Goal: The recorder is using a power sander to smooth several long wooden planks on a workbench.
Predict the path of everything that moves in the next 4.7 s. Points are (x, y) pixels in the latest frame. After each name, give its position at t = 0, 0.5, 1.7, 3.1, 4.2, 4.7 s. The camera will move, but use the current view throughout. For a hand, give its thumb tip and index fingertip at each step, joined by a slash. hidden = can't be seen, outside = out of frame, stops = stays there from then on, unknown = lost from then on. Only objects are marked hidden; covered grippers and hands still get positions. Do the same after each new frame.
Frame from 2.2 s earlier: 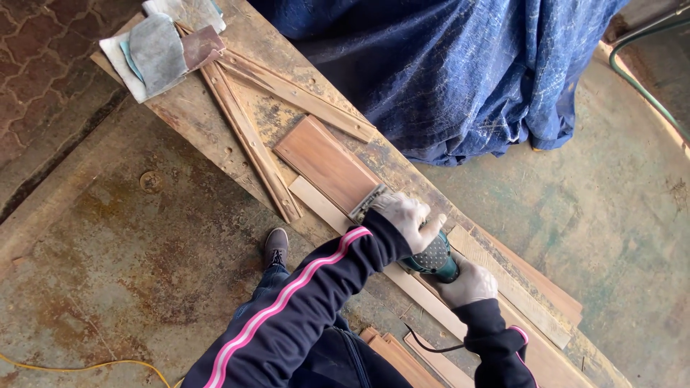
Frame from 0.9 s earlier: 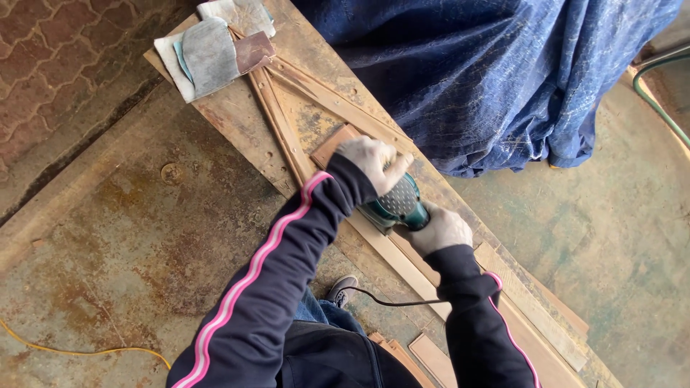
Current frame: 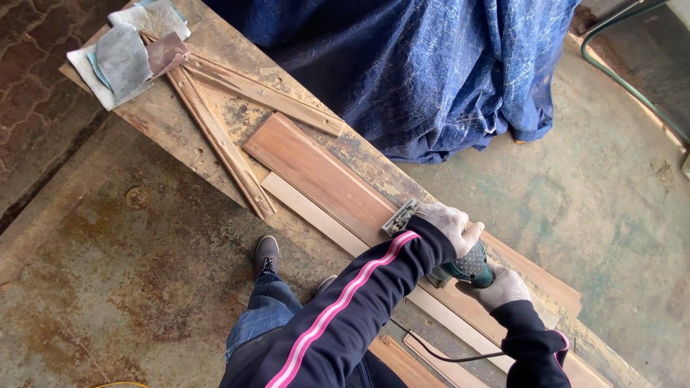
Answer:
teal power sander: (458, 259) (409, 205) (329, 133) (514, 308) (377, 176) (290, 131)
left hand: (482, 227)/(460, 227) (419, 163)/(401, 173) (333, 83)/(320, 100) (544, 283)/(520, 280) (389, 137)/(372, 150) (289, 90)/(286, 97)
right hand: (457, 287)/(476, 278) (414, 234)/(428, 222) (345, 170)/(361, 156) (509, 334)/(520, 330) (387, 212)/(400, 196) (319, 163)/(326, 158)

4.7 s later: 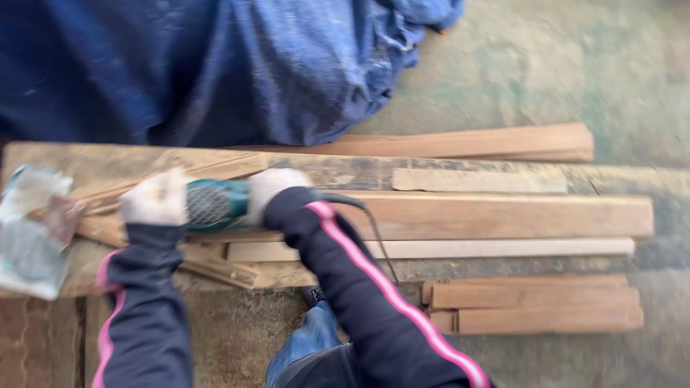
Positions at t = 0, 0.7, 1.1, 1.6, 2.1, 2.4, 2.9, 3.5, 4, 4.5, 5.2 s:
teal power sander: (207, 205) (327, 216) (439, 202) (446, 212) (394, 212) (357, 209) (290, 212) (232, 196) (389, 194) (459, 212) (411, 219)
left hand: (177, 171)/(181, 175) (309, 184)/(306, 189) (436, 170)/(421, 183) (438, 171)/(421, 197) (374, 175)/(366, 195) (335, 170)/(329, 195) (254, 166)/(257, 199) (185, 167)/(199, 195) (365, 143)/(362, 159) (449, 173)/(439, 193) (392, 187)/(383, 200)
right hand: (254, 212)/(258, 202) (367, 226)/(364, 214) (459, 224)/(464, 205) (464, 231)/(467, 211) (411, 230)/(415, 208) (377, 230)/(381, 207) (312, 232)/(318, 208) (269, 223)/(271, 194) (406, 218)/(414, 202) (480, 231)/(485, 213) (432, 237)/(435, 217)

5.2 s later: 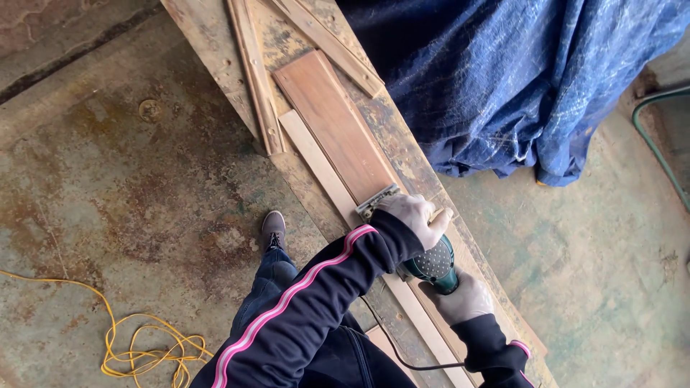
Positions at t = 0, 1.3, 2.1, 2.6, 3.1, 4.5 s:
teal power sander: (427, 253) (342, 114) (353, 130) (398, 209) (396, 219) (428, 267)
left hand: (450, 212)/(426, 216) (359, 44)/(343, 75) (370, 65)/(341, 86) (420, 160)/(394, 174) (421, 172)/(395, 188) (454, 231)/(425, 236)
right hand: (424, 285)/(439, 275) (342, 151)/(368, 144) (352, 165)/(372, 152) (397, 242)/(413, 229) (392, 248)/(409, 237) (423, 296)/(441, 289)

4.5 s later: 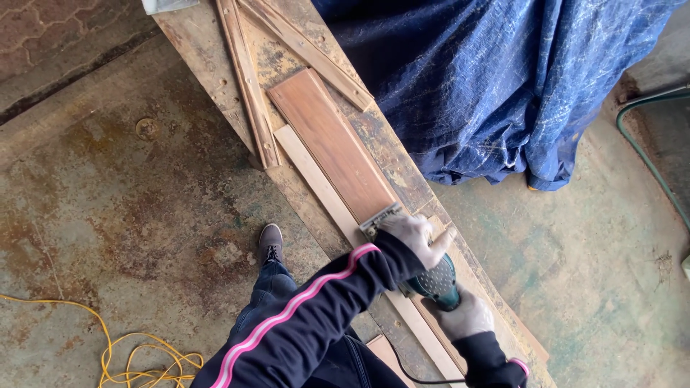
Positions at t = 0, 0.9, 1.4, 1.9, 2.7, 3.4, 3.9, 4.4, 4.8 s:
teal power sander: (429, 272) (320, 104) (346, 145) (437, 252) (384, 176) (358, 137) (409, 226) (339, 116) (316, 88)
left hand: (452, 234)/(424, 241) (334, 38)/(311, 71) (360, 81)/(341, 109) (458, 206)/(437, 216) (407, 133)/(397, 139) (387, 89)/(373, 100) (438, 185)/(423, 185) (358, 63)/(348, 77) (332, 37)/(327, 51)
right hand: (425, 301)/(443, 293) (317, 138)/(341, 129) (347, 178)/(369, 168) (432, 286)/(450, 281) (379, 210)/(400, 207) (355, 168)/(375, 163) (400, 257)/(417, 263) (338, 150)/(360, 146) (317, 126)/(338, 120)

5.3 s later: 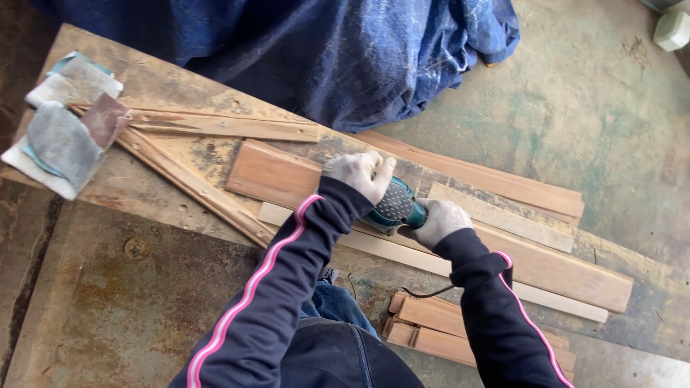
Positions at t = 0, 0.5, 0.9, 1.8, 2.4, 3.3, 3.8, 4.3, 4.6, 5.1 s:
teal power sander: (388, 203) (487, 241) (490, 254) (344, 219) (270, 192) (379, 208) (286, 178) (305, 190) (394, 218) (543, 267)
left hand: (392, 160)/(378, 167) (506, 207)/(483, 206) (504, 223)/(482, 222) (340, 181)/(329, 183) (259, 144)/(258, 152) (376, 165)/(364, 172) (274, 133)/(272, 139) (296, 144)/(296, 150) (392, 180)/(389, 181) (560, 238)/(544, 238)
right hand: (399, 231)/(409, 210) (489, 265)/(504, 258) (494, 278)/(502, 263) (357, 246)/(374, 225) (291, 221)/(308, 200) (392, 238)/(404, 218) (316, 209)/(318, 186) (346, 214)/(344, 206) (426, 243)/(420, 229) (544, 291)/(548, 276)

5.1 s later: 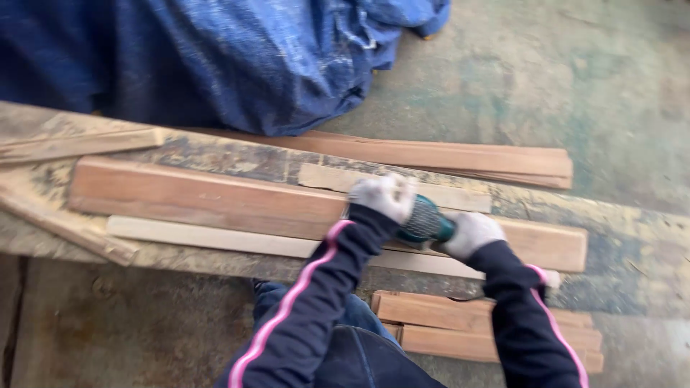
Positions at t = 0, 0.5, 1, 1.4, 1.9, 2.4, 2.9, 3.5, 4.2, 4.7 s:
teal power sander: (417, 220) (446, 234) (342, 214) (251, 199) (100, 190) (110, 193) (274, 202) (405, 222) (318, 231) (193, 218)
left hand: (412, 182)/(402, 186) (446, 198)/(429, 202) (320, 176)/(314, 182) (216, 157)/(225, 169) (45, 145)/(66, 160) (55, 147)/(75, 167) (241, 161)/(244, 172) (395, 186)/(383, 190) (295, 194)/(292, 196) (152, 174)/(163, 182)
right hand: (431, 246)/(440, 230) (458, 260)/(470, 241) (364, 238)/(373, 213) (278, 220)/(282, 192) (137, 213)/(144, 177) (147, 216)/(165, 186) (300, 225)/(315, 203) (422, 249)/(437, 233) (337, 255)/(354, 233) (219, 240)/(235, 212)

